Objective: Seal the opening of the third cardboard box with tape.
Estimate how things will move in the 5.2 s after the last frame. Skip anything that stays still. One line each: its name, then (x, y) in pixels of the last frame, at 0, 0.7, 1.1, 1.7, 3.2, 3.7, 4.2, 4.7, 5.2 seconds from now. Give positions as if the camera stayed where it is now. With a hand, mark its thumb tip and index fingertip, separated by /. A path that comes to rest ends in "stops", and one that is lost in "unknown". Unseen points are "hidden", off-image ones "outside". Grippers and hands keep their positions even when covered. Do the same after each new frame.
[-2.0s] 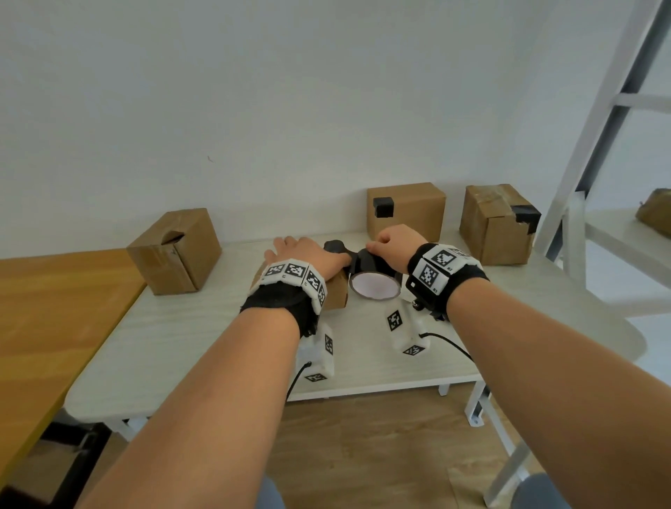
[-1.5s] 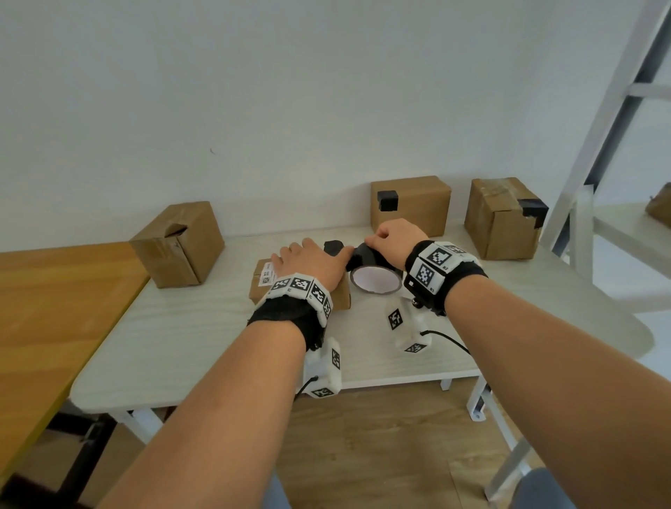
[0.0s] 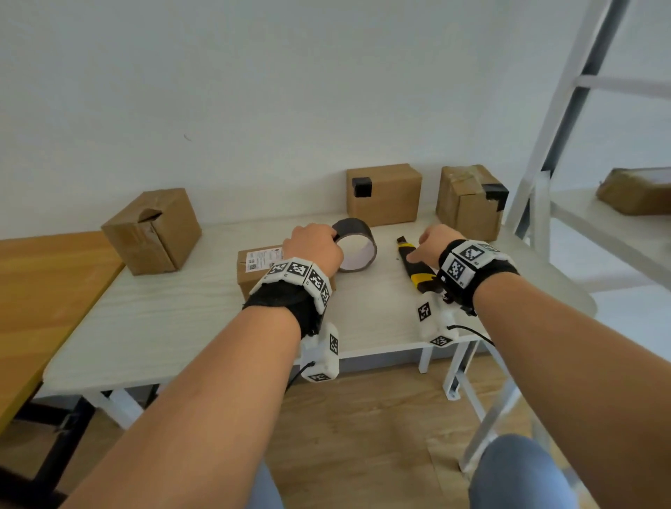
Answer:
small cardboard box with white label: (268, 269) (269, 261) (320, 272) (318, 277) (321, 275) (325, 276) stops
roll of black tape: (354, 246) (354, 246) (354, 246) (356, 239) (341, 237) stops
black and yellow utility knife: (415, 265) (395, 218) (363, 217) (369, 208) (345, 238) (339, 249) (331, 245) (329, 244) hidden
left hand: (327, 246)/(339, 249) (322, 243)/(330, 245) (306, 242)/(325, 237) (310, 244)/(329, 242) (304, 243)/(324, 239) (305, 245)/(323, 246) (311, 249)/(323, 246) (315, 247)/(326, 246) (319, 252)/(324, 253)
right hand: (407, 259)/(424, 250) (406, 223)/(407, 242) (355, 241)/(372, 239) (377, 227)/(381, 226) (355, 250)/(346, 235) (349, 265)/(344, 243) (346, 258)/(343, 251) (345, 251)/(346, 243) (346, 251)/(348, 255)

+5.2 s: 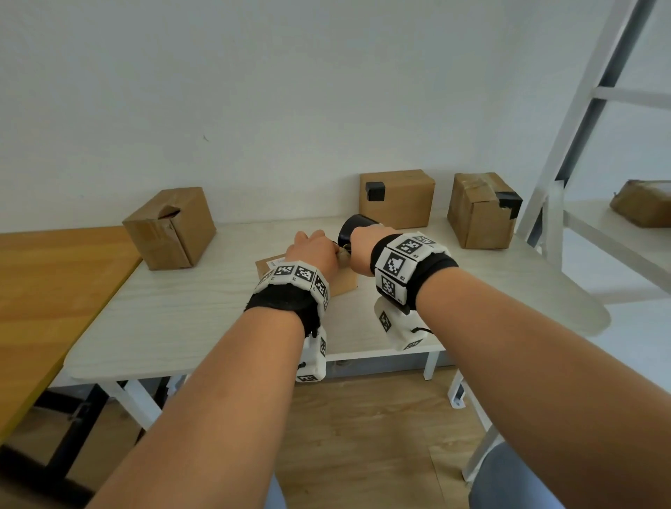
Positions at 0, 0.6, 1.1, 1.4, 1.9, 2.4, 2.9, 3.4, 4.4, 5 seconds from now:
small cardboard box with white label: (338, 279) (340, 278) (338, 278) (337, 277) (332, 284) (268, 260) (259, 256) (261, 256) (276, 255) (274, 262)
roll of black tape: (356, 230) (356, 230) (356, 230) (356, 230) (356, 230) (356, 230) (350, 248) (356, 251) (383, 257) (379, 257)
black and yellow utility knife: hidden hidden (361, 269) (377, 262) (376, 250) (382, 212) (340, 206) (338, 223) (363, 220) (365, 207)
left hand: (332, 253)/(337, 254) (333, 250)/(329, 254) (328, 252)/(327, 252) (325, 252)/(335, 251) (349, 261)/(337, 271) (339, 263)/(325, 273) (335, 263)/(326, 267) (329, 261)/(324, 251) (343, 262)/(341, 249) (335, 248)/(342, 253)
right hand: (361, 253)/(362, 257) (365, 254)/(373, 259) (374, 264)/(382, 273) (386, 260)/(383, 257) (392, 240)/(387, 247) (382, 225)/(380, 207) (355, 225)/(353, 223) (349, 239)/(360, 235) (382, 234)/(387, 236) (387, 223)/(381, 223)

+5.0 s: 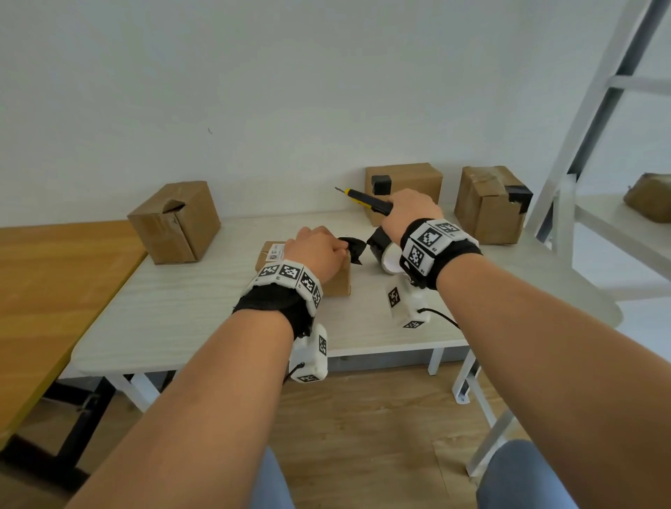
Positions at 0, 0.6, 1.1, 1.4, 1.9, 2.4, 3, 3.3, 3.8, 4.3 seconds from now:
small cardboard box with white label: (279, 257) (340, 284) (339, 287) (338, 287) (283, 258) (289, 247) (308, 235) (319, 231) stops
roll of black tape: (386, 252) (397, 237) stops
black and yellow utility knife: (371, 202) (381, 249) (367, 266) (374, 271) (412, 208) (431, 246) (415, 241) (424, 249) stops
piece of black tape: (353, 249) (352, 249) (352, 255) (353, 258) (355, 257) (356, 253) (360, 262) stops
left hand: (340, 243)/(348, 248) (343, 249)/(348, 244) (343, 251)/(345, 259) (341, 249)/(347, 249) (348, 251)/(349, 256) (348, 250)/(353, 247) (340, 255)/(354, 249) (342, 259)/(358, 250) (352, 263)/(354, 252) (349, 264)/(349, 253)
right hand: (393, 218)/(387, 217) (393, 262)/(377, 247) (383, 281)/(368, 255) (388, 286)/(374, 267) (416, 223)/(420, 219) (429, 247)/(444, 261) (420, 245)/(418, 240) (377, 273)/(374, 261) (374, 277)/(369, 264) (374, 280)/(370, 269)

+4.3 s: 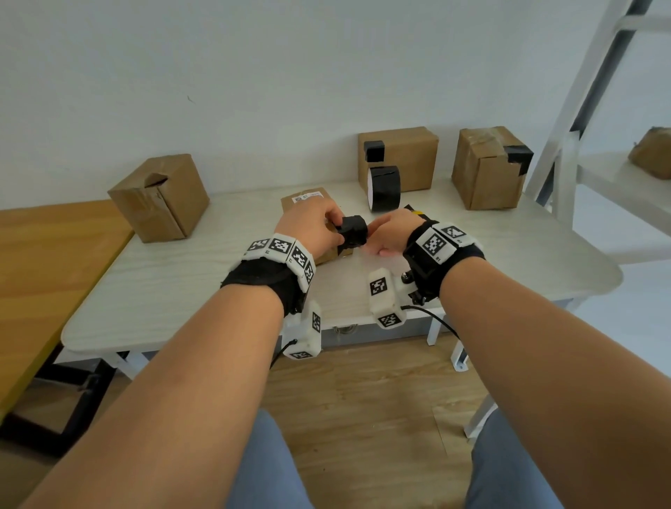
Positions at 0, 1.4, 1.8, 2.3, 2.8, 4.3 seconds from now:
small cardboard box with white label: (307, 202) (303, 202) (302, 200) (312, 200) (304, 200) (317, 225)
left hand: (342, 234)/(342, 222) (345, 238)/(339, 221) (345, 247)/(338, 218) (343, 248)/(338, 223) (352, 243)/(335, 211) (322, 249)/(325, 219)
right hand: (368, 249)/(364, 239) (357, 249)/(369, 248) (355, 244)/(365, 249) (370, 248)/(363, 225) (367, 253)/(363, 237) (332, 220)/(347, 225)

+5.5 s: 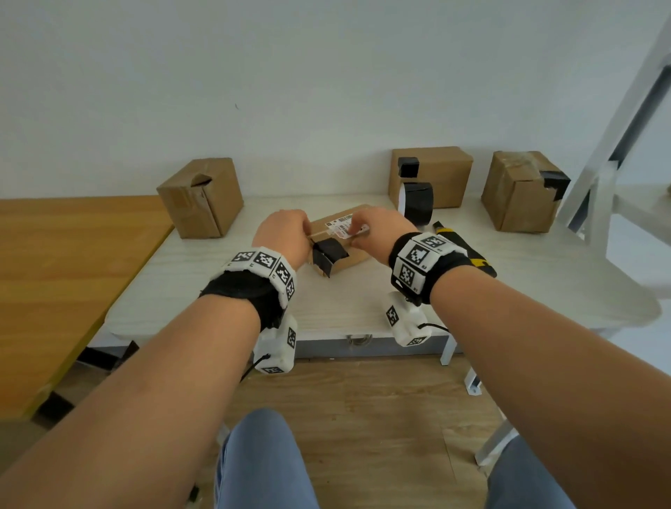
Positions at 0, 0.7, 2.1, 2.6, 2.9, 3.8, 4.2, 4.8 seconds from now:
left hand: (302, 236)/(310, 230) (321, 244)/(323, 227) (337, 255)/(316, 249) (322, 251)/(317, 238) (330, 234)/(323, 234) (331, 252)/(318, 236) (330, 251)/(318, 237) (340, 252)/(314, 246)
right hand: (352, 238)/(350, 231) (362, 241)/(350, 229) (361, 244)/(352, 227) (351, 229)/(351, 228) (341, 240)/(352, 227) (338, 247)/(353, 226) (334, 256)/(355, 221) (353, 252)/(357, 225)

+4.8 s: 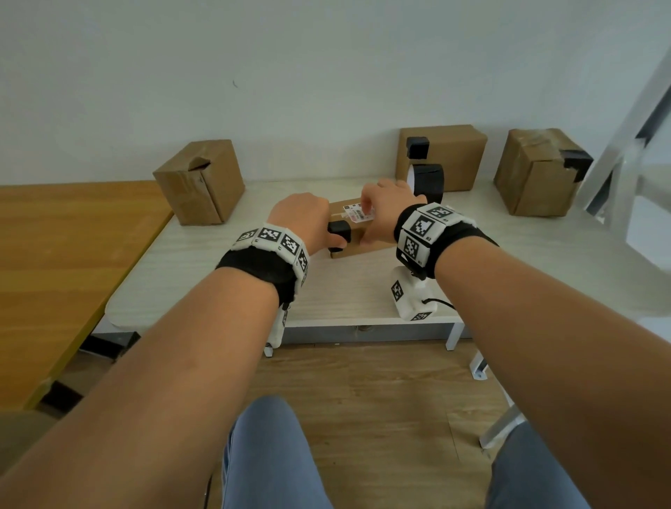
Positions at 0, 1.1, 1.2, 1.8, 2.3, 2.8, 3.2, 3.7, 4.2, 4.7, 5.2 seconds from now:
small cardboard box with white label: (353, 225) (353, 224) (342, 220) (340, 217) (336, 216) (341, 217) (341, 217) (340, 217) (341, 215) (342, 214) (355, 180)
piece of black tape: (339, 233) (340, 238) (341, 234) (363, 228) (363, 229) (363, 229) (362, 225) (361, 224) (361, 227) (363, 228) (371, 191)
left hand: (345, 239)/(318, 233) (334, 214)/(325, 211) (332, 215)/(314, 218) (338, 215)/(332, 213) (338, 214)/(331, 230) (339, 212)/(335, 218) (340, 213)/(337, 211) (338, 213)/(335, 211) (336, 212)/(332, 217) (336, 206)/(316, 212) (335, 188)/(340, 196)
right hand: (359, 239)/(363, 211) (369, 223)/(361, 213) (366, 218)/(358, 208) (363, 212)/(365, 225) (342, 206)/(364, 221) (361, 220)/(368, 225) (356, 244)/(370, 225) (349, 253)/(369, 232) (366, 214)/(368, 223) (367, 214)/(369, 222) (382, 194)/(369, 197)

